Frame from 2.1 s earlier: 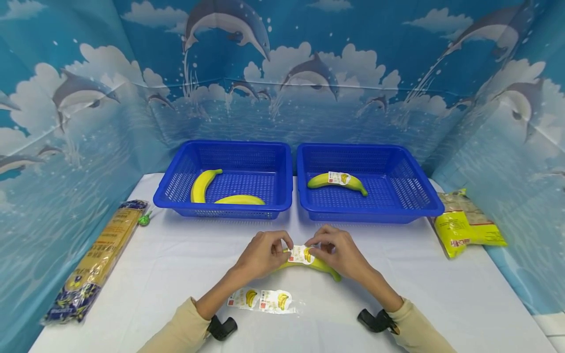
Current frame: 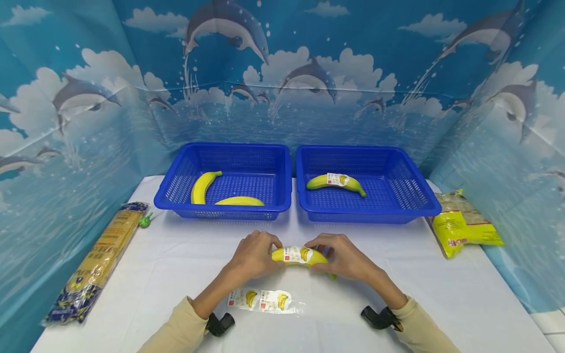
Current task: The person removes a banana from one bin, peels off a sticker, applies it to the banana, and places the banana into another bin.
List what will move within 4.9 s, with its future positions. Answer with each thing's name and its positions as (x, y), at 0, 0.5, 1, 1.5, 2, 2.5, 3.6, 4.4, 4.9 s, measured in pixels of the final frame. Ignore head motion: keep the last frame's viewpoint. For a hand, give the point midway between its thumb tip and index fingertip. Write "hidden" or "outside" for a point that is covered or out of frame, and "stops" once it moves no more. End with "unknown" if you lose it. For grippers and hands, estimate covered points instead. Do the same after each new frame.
yellow banana with label: (300, 256) (299, 249) (307, 247) (318, 248) (324, 245) (329, 242) (339, 223) (346, 187) (343, 179)
white banana-print sticker: (298, 255) (297, 247) (308, 245) (319, 247) (325, 244) (329, 241) (339, 222) (346, 184) (343, 176)
left hand: (292, 258) (292, 253) (301, 234) (308, 218) (311, 209) (312, 206) stops
right hand: (316, 259) (320, 251) (332, 247) (343, 247) (349, 245) (354, 243) (363, 223) (370, 185) (365, 178)

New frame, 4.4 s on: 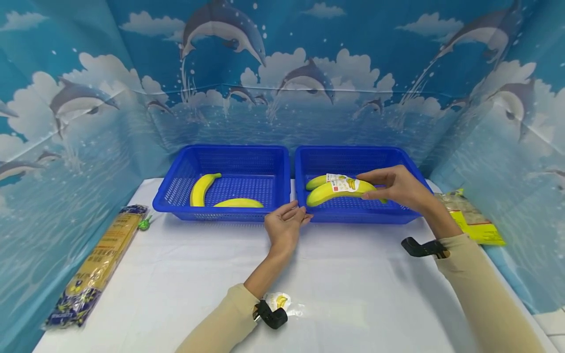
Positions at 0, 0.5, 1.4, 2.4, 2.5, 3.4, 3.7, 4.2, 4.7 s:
yellow banana with label: (344, 187) (341, 179) (336, 176) (338, 184) (337, 185) (334, 184) stops
white banana-print sticker: (344, 184) (341, 176) (338, 174) (339, 182) stops
right hand: (369, 186) (364, 178) (359, 174) (360, 185) stops

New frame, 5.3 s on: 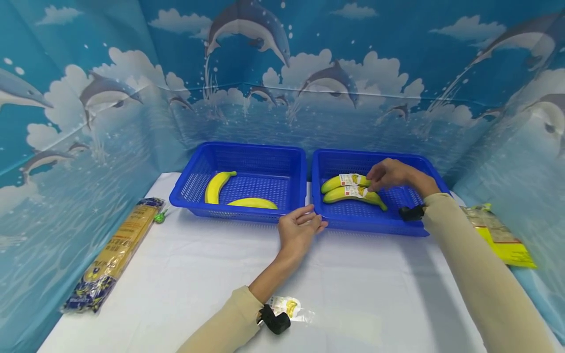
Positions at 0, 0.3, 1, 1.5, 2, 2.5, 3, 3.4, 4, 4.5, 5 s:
left hand: (327, 212) (327, 213) (325, 218) (312, 220) (291, 215) (265, 203) (237, 190) (206, 180) (178, 179) (177, 188) (179, 190)
right hand: (377, 186) (376, 187) (367, 195) (353, 206) (334, 211) (321, 216) (313, 216) (311, 215) stops

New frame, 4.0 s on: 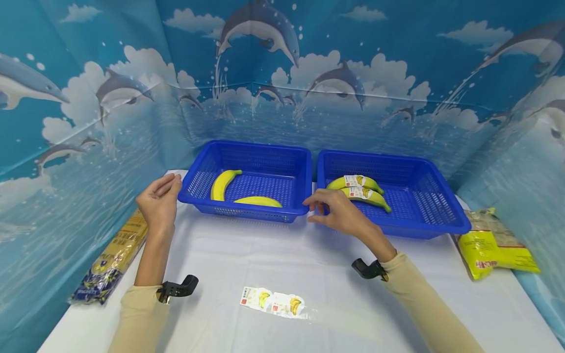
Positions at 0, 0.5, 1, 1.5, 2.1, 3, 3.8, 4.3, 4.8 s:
plain yellow banana: (259, 201) (259, 201) (259, 201) (259, 201) (259, 201) (259, 201) (258, 201) (258, 189) (258, 189)
left hand: (187, 176) (184, 185) (186, 187) stops
right hand: (315, 214) (315, 213) (314, 213) (315, 213) (313, 208) (290, 181) (254, 182) (264, 176) (270, 178)

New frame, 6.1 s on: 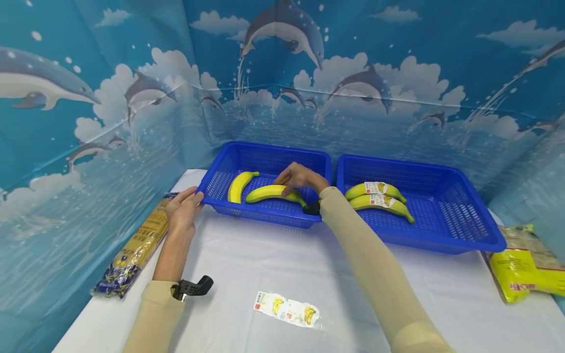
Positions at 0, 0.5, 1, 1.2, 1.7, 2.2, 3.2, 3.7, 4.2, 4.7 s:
plain yellow banana: (275, 191) (276, 188) (274, 179) (272, 175) (282, 176) (300, 180) (334, 224) (337, 239) (337, 253) (337, 264)
right hand: (287, 190) (288, 187) (287, 177) (286, 174) (291, 173) (313, 176) (350, 223) (354, 238) (353, 252) (353, 264)

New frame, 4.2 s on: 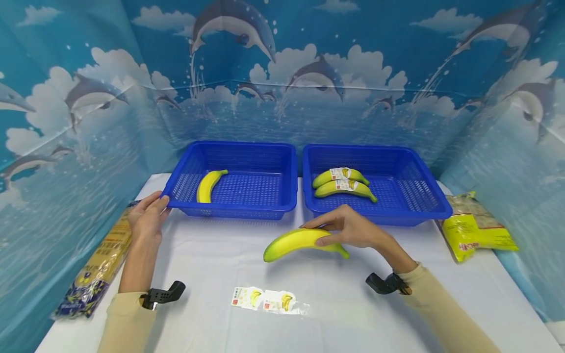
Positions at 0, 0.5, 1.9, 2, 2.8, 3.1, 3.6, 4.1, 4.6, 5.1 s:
plain yellow banana: (304, 238) (305, 249) (306, 266) stops
left hand: (173, 193) (173, 193) (172, 193) (173, 193) (173, 193) (172, 194) (168, 189) (224, 205) (262, 250) (264, 283)
right hand: (319, 236) (320, 247) (318, 264) stops

